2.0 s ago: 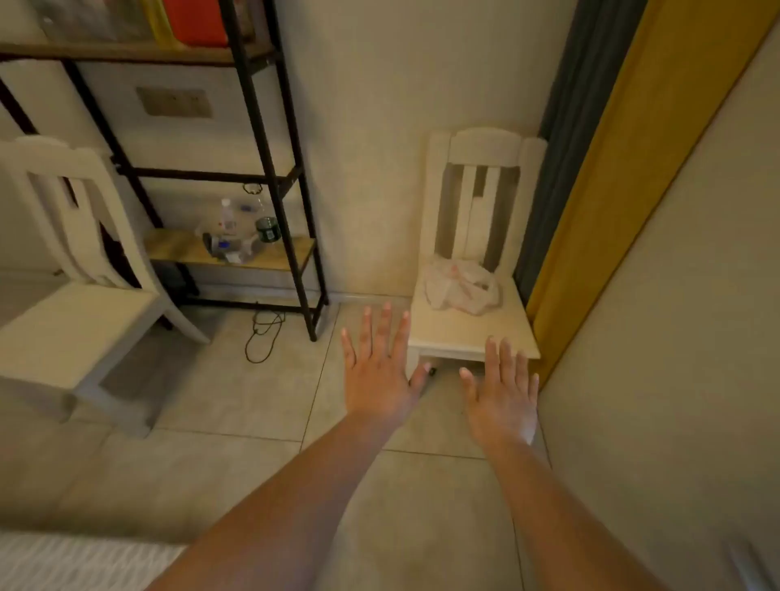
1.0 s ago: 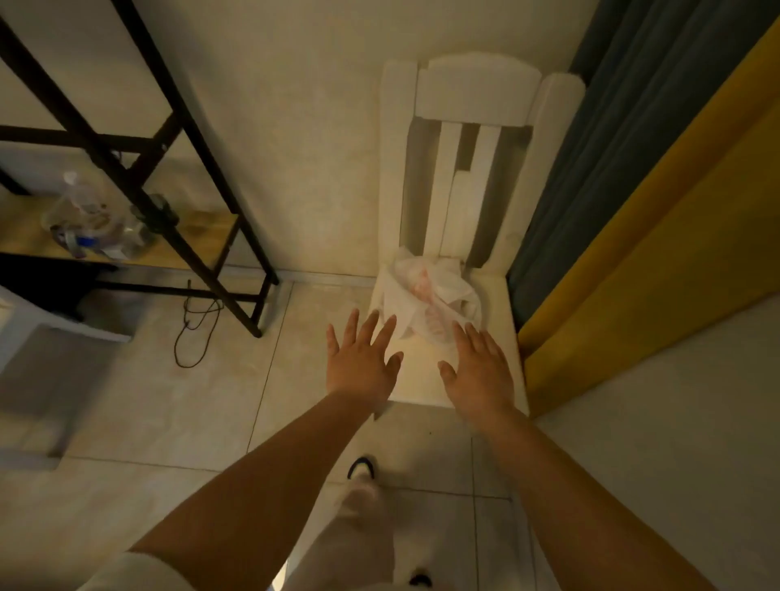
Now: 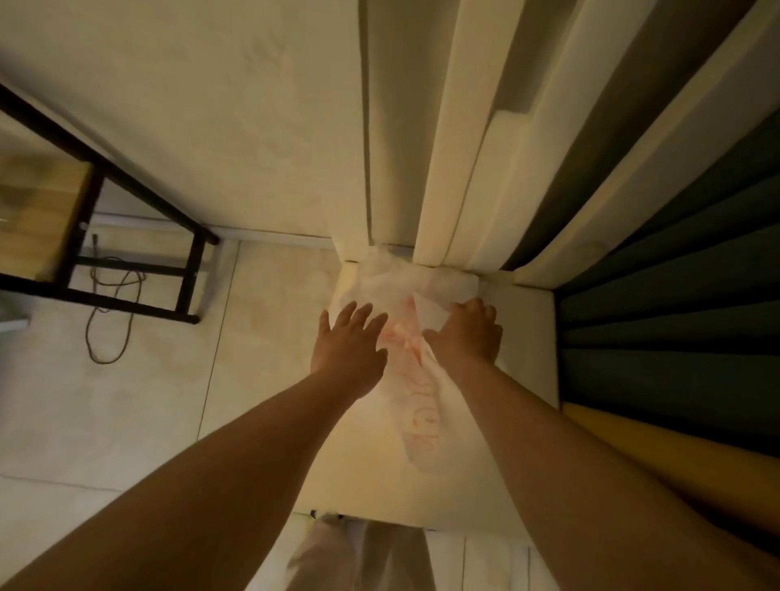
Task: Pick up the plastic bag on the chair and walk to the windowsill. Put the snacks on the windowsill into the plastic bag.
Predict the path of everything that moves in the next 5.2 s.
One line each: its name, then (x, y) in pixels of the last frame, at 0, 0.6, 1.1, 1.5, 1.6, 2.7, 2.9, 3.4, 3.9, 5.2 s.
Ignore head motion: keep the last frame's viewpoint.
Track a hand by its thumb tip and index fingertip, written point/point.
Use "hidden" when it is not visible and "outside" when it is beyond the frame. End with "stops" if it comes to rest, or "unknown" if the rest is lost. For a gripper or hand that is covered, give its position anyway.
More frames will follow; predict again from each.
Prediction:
white plastic bag: (417, 347) (450, 450) outside outside outside outside outside hidden hidden outside
left hand: (387, 340)/(385, 302) (423, 305)/(439, 264) outside unknown
right hand: (428, 323)/(450, 311) (493, 380)/(466, 370) outside outside unknown

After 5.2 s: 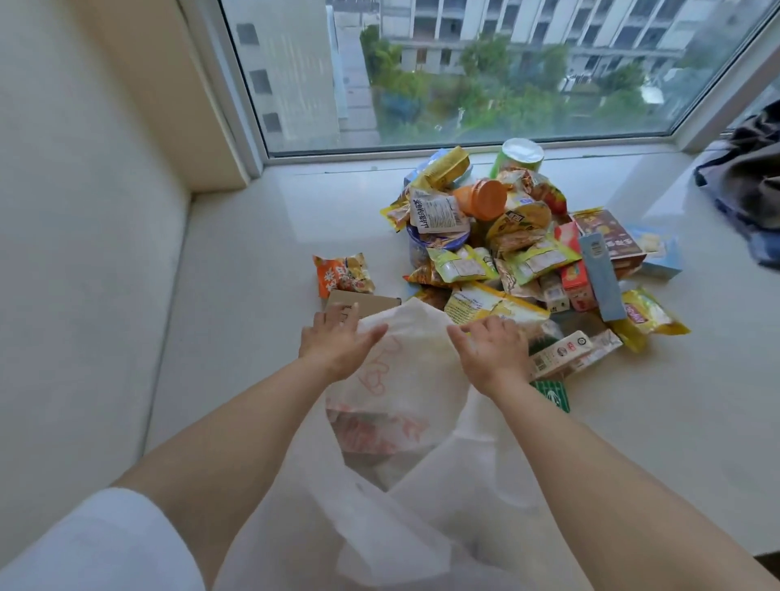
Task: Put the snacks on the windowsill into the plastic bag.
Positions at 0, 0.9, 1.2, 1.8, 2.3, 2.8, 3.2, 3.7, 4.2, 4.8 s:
small orange and white snack packet with dark packet: (429, 296) (429, 296) (443, 302) (433, 286) (449, 298) (446, 278) (408, 305) (349, 461) (363, 486) (363, 486)
orange and green snack packets: (453, 266) (451, 277) (467, 287) (492, 264) (485, 271) (483, 257) (465, 281) (452, 408) (434, 462) (434, 462)
left hand: (379, 323)/(354, 303) (433, 302)/(430, 262) (439, 313)/(447, 265) (412, 290)/(421, 278) (442, 303)/(439, 273) (431, 272)/(434, 241) (411, 309)/(399, 269) (333, 462)/(340, 414) (394, 466)/(375, 423) (365, 268)/(355, 264)
right hand: (454, 322)/(464, 324) (479, 287)/(466, 269) (485, 294)/(474, 273) (490, 271)/(498, 268) (487, 273)/(497, 276) (481, 262)/(493, 266) (464, 286)/(478, 279) (481, 456)/(486, 433) (427, 438)/(436, 422) (430, 259)/(432, 249)

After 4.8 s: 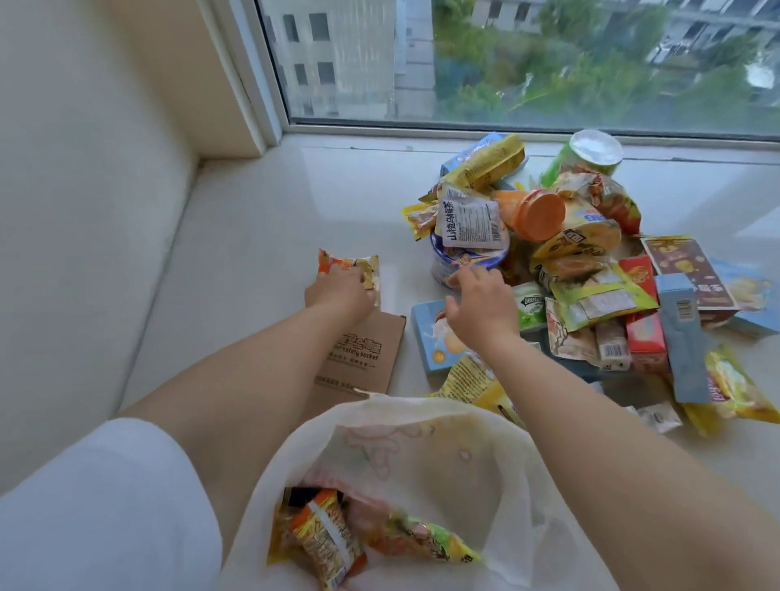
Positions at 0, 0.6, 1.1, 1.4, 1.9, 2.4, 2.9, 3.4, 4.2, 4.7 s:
orange peanut snack packet: (351, 273) (353, 282) (364, 230) (394, 255) (365, 364) (355, 488) (353, 494) (318, 505) (262, 523) (262, 523)
white and yellow snack sachets: (467, 222) (452, 218) (464, 226) (501, 243) (463, 407) (437, 528) (386, 538) (448, 570) hidden hidden
beige sachet with orange snack packets: (570, 335) (570, 335) (570, 335) (570, 335) (570, 335) (570, 335) (570, 335) (570, 335) (562, 330) (552, 304)
lime green snack packet: (603, 299) (603, 299) (603, 299) (603, 299) (603, 299) (603, 299) (603, 299) (603, 299) (580, 303) (601, 315)
light blue biscuit box: (682, 336) (682, 336) (682, 336) (682, 336) (682, 336) (682, 336) (682, 336) (682, 336) (682, 336) (727, 335)
left hand: (369, 288)/(360, 278) (353, 291)/(354, 254) (381, 221)/(347, 212) (412, 242)/(378, 229) (395, 369)/(347, 327) (360, 556)/(344, 461) (328, 543)/(343, 487) (453, 444)/(469, 401) (579, 342)/(533, 313) (560, 320)/(543, 320)
right hand: (449, 291)/(455, 275) (422, 240)/(436, 211) (471, 246)/(462, 231) (498, 235)/(504, 223) (469, 400)/(496, 339) (447, 526)/(434, 496) (404, 564)/(392, 495) (563, 479)/(544, 450) (601, 312)/(586, 284) (641, 313)/(620, 293)

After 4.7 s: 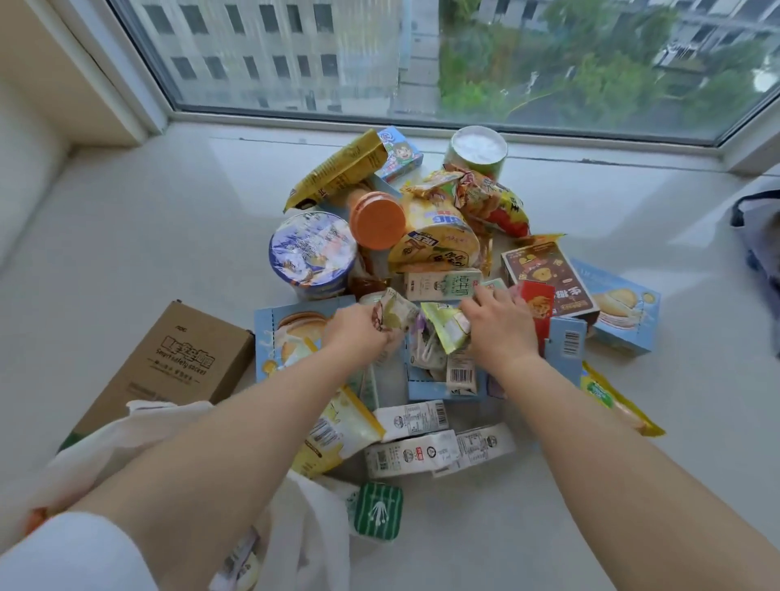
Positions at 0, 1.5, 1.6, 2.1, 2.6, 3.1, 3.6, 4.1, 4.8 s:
beige sachet with orange snack packets: (392, 312) (392, 314) (392, 318) (387, 326) (370, 318) (312, 275) (314, 278) (314, 276) (90, 503)
lime green snack packet: (446, 325) (474, 322) (458, 321) (452, 322) (437, 315) (354, 297) (349, 306) (354, 312) (154, 537)
light blue biscuit box: (563, 351) (594, 397) stops
left hand: (395, 329)/(382, 328) (386, 316)/(378, 269) (384, 313)/(371, 289) (381, 314)/(386, 294) (360, 330)/(362, 316) (294, 263)/(280, 264) (297, 264)/(283, 259) (296, 267)/(286, 267) (42, 545)/outside
right hand: (475, 325)/(460, 302) (467, 331)/(470, 317) (459, 324)/(454, 310) (453, 329)/(452, 316) (447, 318)/(437, 305) (371, 301)/(362, 293) (348, 321)/(342, 287) (364, 326)/(355, 290) (132, 577)/(157, 502)

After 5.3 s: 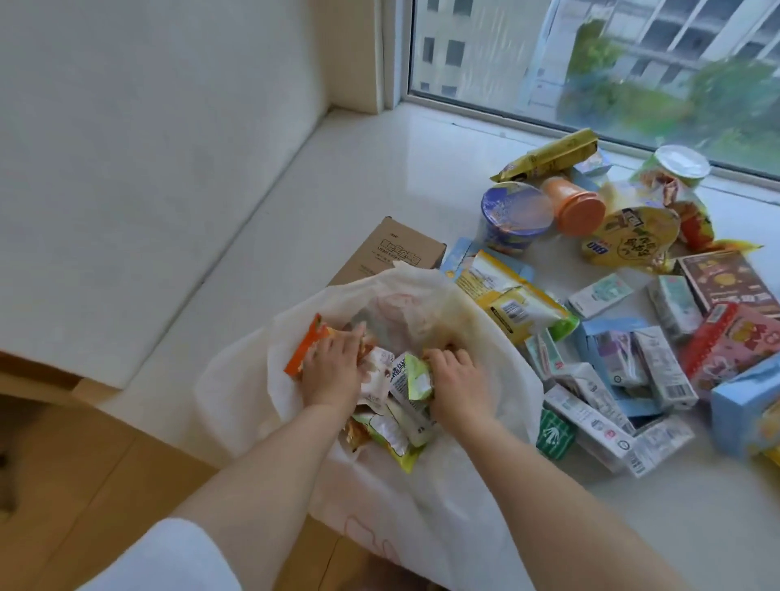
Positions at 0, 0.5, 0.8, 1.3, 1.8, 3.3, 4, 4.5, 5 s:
beige sachet with orange snack packets: (369, 372) (355, 361) (355, 361) hidden hidden hidden hidden hidden hidden
lime green snack packet: (418, 377) (438, 424) stops
small clear packet of orange snack: hidden hidden hidden hidden hidden (623, 207) (630, 204) (675, 181) (753, 246)
small yellow-edged packet of orange snack: hidden hidden hidden hidden hidden (583, 270) (591, 276) (648, 245) (641, 278)
yellow instant noodle cup: (631, 228) (631, 228) (631, 228) (631, 228) (631, 228) (639, 253) (629, 252) stops
left hand: (367, 359)/(358, 319) (459, 351)/(445, 307) (588, 363)/(588, 317) (747, 347)/(739, 310) (715, 252)/(708, 241) (608, 184)/(601, 171) (608, 211)/(598, 205) (642, 198)/(631, 192) (665, 265)/(651, 247)
right hand: (432, 386)/(427, 350) (467, 389)/(471, 383) (609, 392)/(599, 401) outside (776, 259)/(775, 238) (628, 257)/(627, 211) (648, 256)/(643, 245) (697, 227)/(704, 226) (711, 276)/(711, 270)

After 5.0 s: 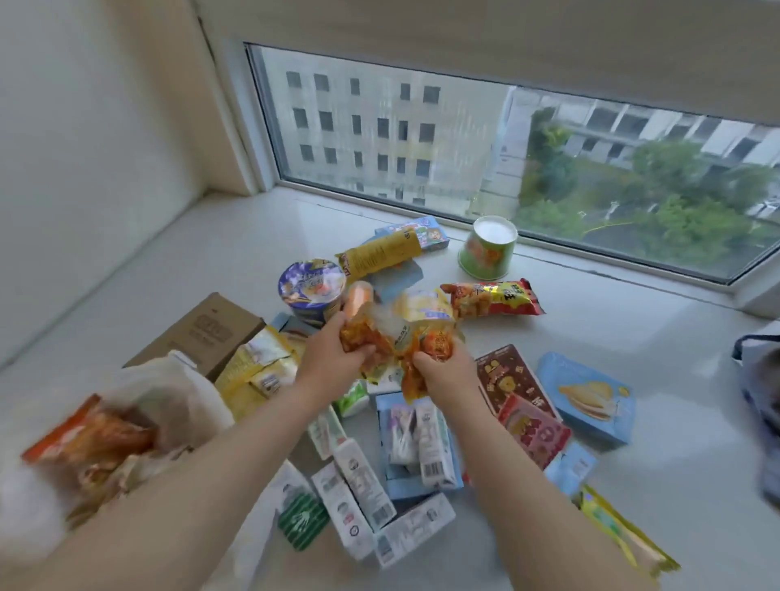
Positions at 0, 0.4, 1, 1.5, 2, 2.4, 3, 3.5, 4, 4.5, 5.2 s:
white plastic bag: (122, 469) (122, 469) (122, 469) (122, 469) (101, 525) (121, 509) (196, 559) (222, 546) (222, 546) (222, 546) hidden
small clear packet of orange snack: (368, 335) (79, 453) (13, 494) outside outside outside outside outside outside outside hidden
small yellow-edged packet of orange snack: (429, 351) (259, 425) (170, 471) (234, 584) (234, 584) (234, 584) (234, 584) (234, 584) (234, 584) (234, 584) hidden
yellow and white snack bags: (258, 372) (258, 372) (258, 372) (258, 372) (258, 372) (258, 372) (258, 372) (258, 372) (273, 378) (279, 333) (298, 266)
left hand: (375, 346)/(364, 329) (171, 430)/(158, 414) (112, 487)/(105, 425) (2, 587)/(54, 561) outside outside (68, 484)/(120, 454) (181, 392)/(187, 359) (259, 413)/(257, 350) (270, 337)/(269, 295) (320, 270)/(311, 229)
right hand: (410, 356)/(420, 350) (238, 432)/(262, 406) (149, 472)/(209, 431) outside/(192, 571) outside/(244, 585) (173, 502)/(210, 465) (271, 468)/(299, 459) (247, 463)/(270, 454) (309, 453)/(318, 451) (355, 363)/(358, 360) (377, 263)/(375, 234)

